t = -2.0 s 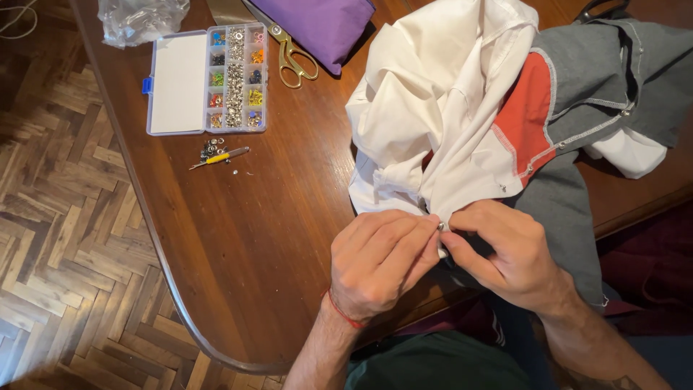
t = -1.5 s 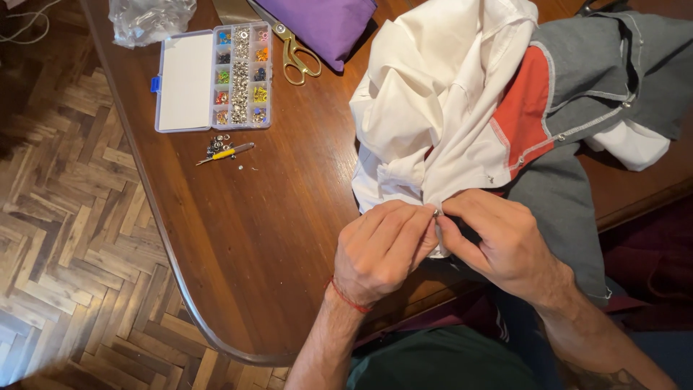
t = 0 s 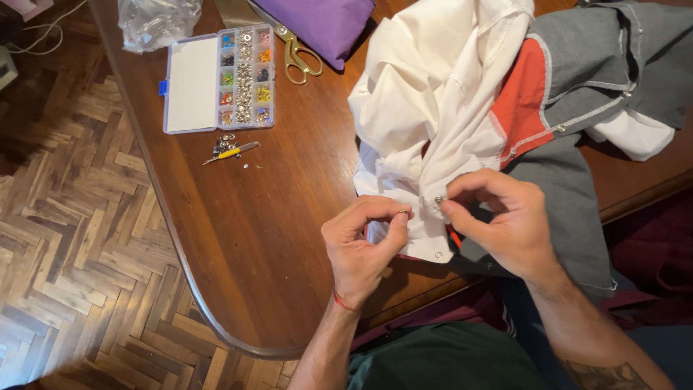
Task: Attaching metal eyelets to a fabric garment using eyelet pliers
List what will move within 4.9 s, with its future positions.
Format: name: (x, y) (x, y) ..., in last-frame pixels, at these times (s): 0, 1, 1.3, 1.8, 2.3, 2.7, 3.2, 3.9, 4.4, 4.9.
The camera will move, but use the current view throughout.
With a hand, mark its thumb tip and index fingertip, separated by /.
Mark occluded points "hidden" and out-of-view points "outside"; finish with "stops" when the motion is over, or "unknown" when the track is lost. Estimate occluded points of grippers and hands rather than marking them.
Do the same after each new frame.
white, red and grey garment: (500, 130) (473, 133) (473, 133) (478, 138) (462, 147) (456, 152) (463, 148) (468, 140) (465, 143) (465, 152)
thin metal prong ring: (439, 255) (439, 255) (439, 255) (413, 256) (385, 258) hidden hidden (410, 269) (400, 269) (386, 258)
left hand: (405, 212)/(406, 213) (224, 167)/(228, 167) (289, 210)/(293, 213) (408, 259)/(410, 250) (361, 275)/(369, 269) (379, 284)/(381, 292) (378, 283)/(381, 285) (379, 278)/(383, 275) (364, 275)/(375, 272) (351, 278)/(354, 278)
right hand: (445, 205)/(445, 197) (518, 216)/(528, 213) (474, 249)/(481, 241) (437, 259)/(429, 229) (401, 277)/(407, 270) (407, 280)/(399, 273) (414, 283)/(416, 286) (414, 277)/(407, 267) (402, 270)/(397, 267) (383, 259)/(386, 264)

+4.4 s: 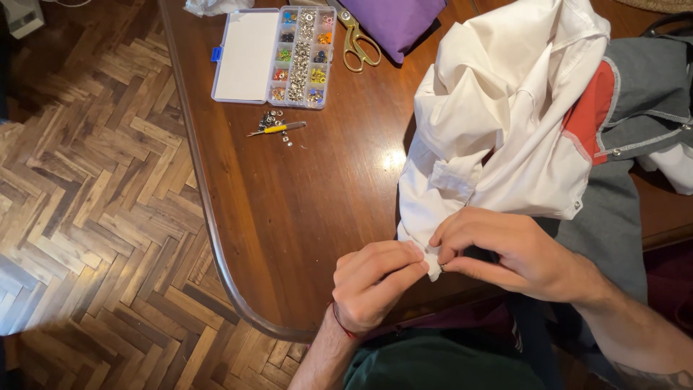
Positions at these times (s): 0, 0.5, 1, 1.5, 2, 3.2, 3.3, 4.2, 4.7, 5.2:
white, red and grey garment: (541, 149) (537, 158) (528, 169) (505, 169) (479, 149) (431, 194) (422, 191) (543, 169) (538, 167) (533, 166)
red-handled eyelet pliers: hidden hidden hidden (485, 241) (485, 241) (485, 241) (485, 241) (485, 241) (485, 241) (511, 236)
yellow seam ripper: (275, 129) (275, 129) (275, 129) (275, 129) (275, 129) (246, 71) stops
thin metal prong ring: (442, 266) (426, 253) hidden hidden hidden hidden hidden hidden hidden hidden
left hand: (416, 266)/(424, 265) (402, 266)/(403, 267) (380, 270)/(385, 271) (380, 258)/(388, 266) (372, 262)/(387, 267) (396, 260)/(402, 254) (400, 260)/(404, 254) (332, 244)/(332, 233) (316, 254)/(311, 239) (314, 252)/(309, 226)
right hand: (449, 267)/(443, 264) (425, 255)/(424, 261) (411, 270)/(402, 260) (313, 147)/(320, 142) (284, 109)/(287, 113) (242, 90)/(247, 66) (253, 116)/(254, 96) (499, 289)/(516, 232) (469, 239)/(484, 184) (505, 233)/(516, 218)

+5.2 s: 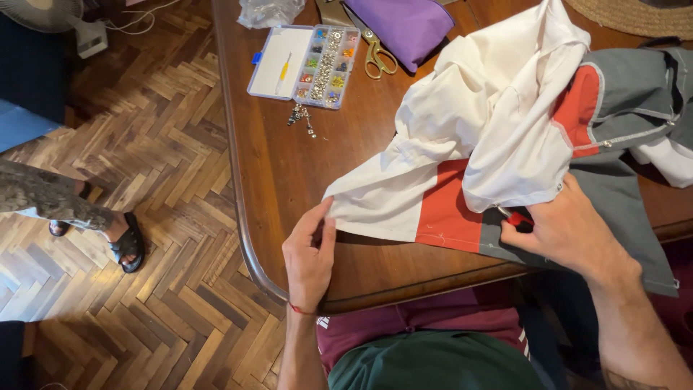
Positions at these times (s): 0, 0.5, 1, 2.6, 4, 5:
white, red and grey garment: (531, 149) (521, 153) (532, 151) (529, 90) (482, 156) (482, 156)
red-handled eyelet pliers: (513, 218) (544, 259) (605, 337) hidden (668, 206) (593, 303)
left hand: (333, 223)/(330, 200) (393, 217)/(346, 162) (391, 183)/(374, 101) (260, 199)/(270, 184) (353, 227)/(335, 180) (589, 288)/(583, 268)
right hand: (508, 219)/(519, 204) (547, 276)/(515, 234) (613, 356)/(562, 342) outside (671, 241)/(647, 219) (589, 314)/(574, 324)

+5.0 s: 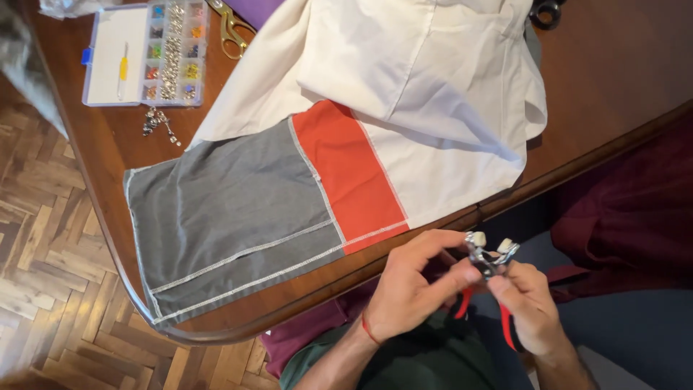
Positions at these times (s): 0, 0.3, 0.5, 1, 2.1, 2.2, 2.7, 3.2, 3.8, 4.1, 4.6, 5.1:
red-handled eyelet pliers: (489, 276) (462, 295) (453, 297) (538, 261) (498, 270) (473, 281) (286, 262) (219, 270) (153, 272) (162, 277) (177, 319) (234, 342)
left hand: (475, 271)/(471, 247) (441, 275)/(448, 262) (425, 274)/(432, 261) (472, 212)/(473, 189) (478, 261)/(478, 235) (456, 273)/(468, 255) (249, 255)/(277, 239) (194, 264)/(223, 255) (130, 276)/(167, 259) (170, 282)/(150, 267) (130, 327)/(195, 297) (195, 347)/(252, 305)
right hand: (496, 278)/(486, 288) (447, 305)/(456, 308) (452, 367)/(431, 263) (515, 266)/(497, 247) (477, 289)/(476, 281) (461, 307)/(432, 276) (345, 232)/(336, 206) (175, 5)/(177, 5) (197, 19)/(208, 19) (200, 12)/(207, 19) outside (157, 322)/(142, 314)

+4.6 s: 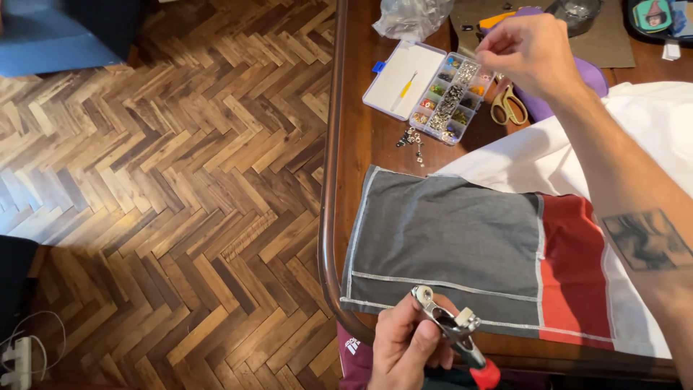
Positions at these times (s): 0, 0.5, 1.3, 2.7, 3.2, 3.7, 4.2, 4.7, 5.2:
red-handled eyelet pliers: (457, 336) outside outside (527, 385) outside (540, 379) (555, 379) (555, 387) outside
small silver eyelet: (478, 56) hidden hidden hidden hidden (528, 320) (536, 321) hidden hidden
left hand: (429, 324)/(457, 321) (508, 381)/(535, 364) outside (505, 370)/(521, 373) (526, 382)/outside (515, 353)/(542, 352) (531, 358)/(546, 353) (533, 366)/(542, 360) (531, 375)/(544, 369)
right hand: (486, 59)/(481, 60) (538, 353)/(521, 337) (560, 384)/(559, 369) (534, 351)/(514, 335) (545, 363)/(510, 337) (540, 327)/(542, 319) (560, 333)/(545, 322) (553, 342)/(536, 327) (576, 361)/(545, 339)

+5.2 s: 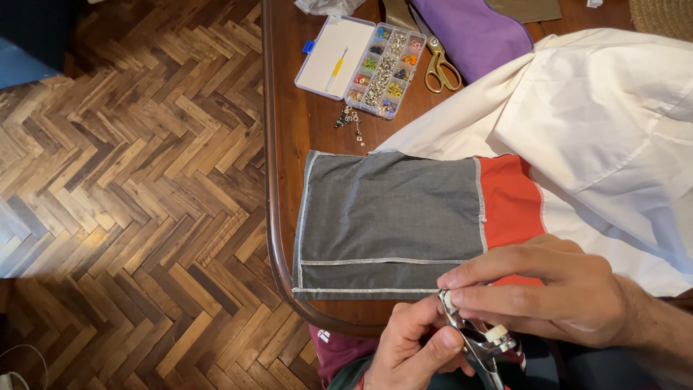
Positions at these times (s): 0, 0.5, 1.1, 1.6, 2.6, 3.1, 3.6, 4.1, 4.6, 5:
red-handled eyelet pliers: (482, 350) (478, 348) (418, 301) (405, 277) (413, 285) (421, 293) stops
small silver eyelet: hidden hidden (407, 267) (393, 258) (399, 265) (408, 275) (404, 269) stops
left hand: (456, 334)/(477, 325) (458, 335)/(475, 335) (402, 292)/(435, 299) (395, 272)/(420, 282) (406, 284)/(427, 287) (419, 284)/(435, 297) (412, 290)/(432, 289) (409, 288)/(433, 292) stops
right hand: (486, 315)/(459, 298) (476, 324)/(457, 304) (406, 181)/(402, 177) (393, 72)/(392, 72) (390, 68)/(390, 70) (388, 65)/(391, 72) (391, 68)/(395, 71) (397, 59)/(400, 65) (405, 62)/(405, 62) (407, 68)/(405, 66)

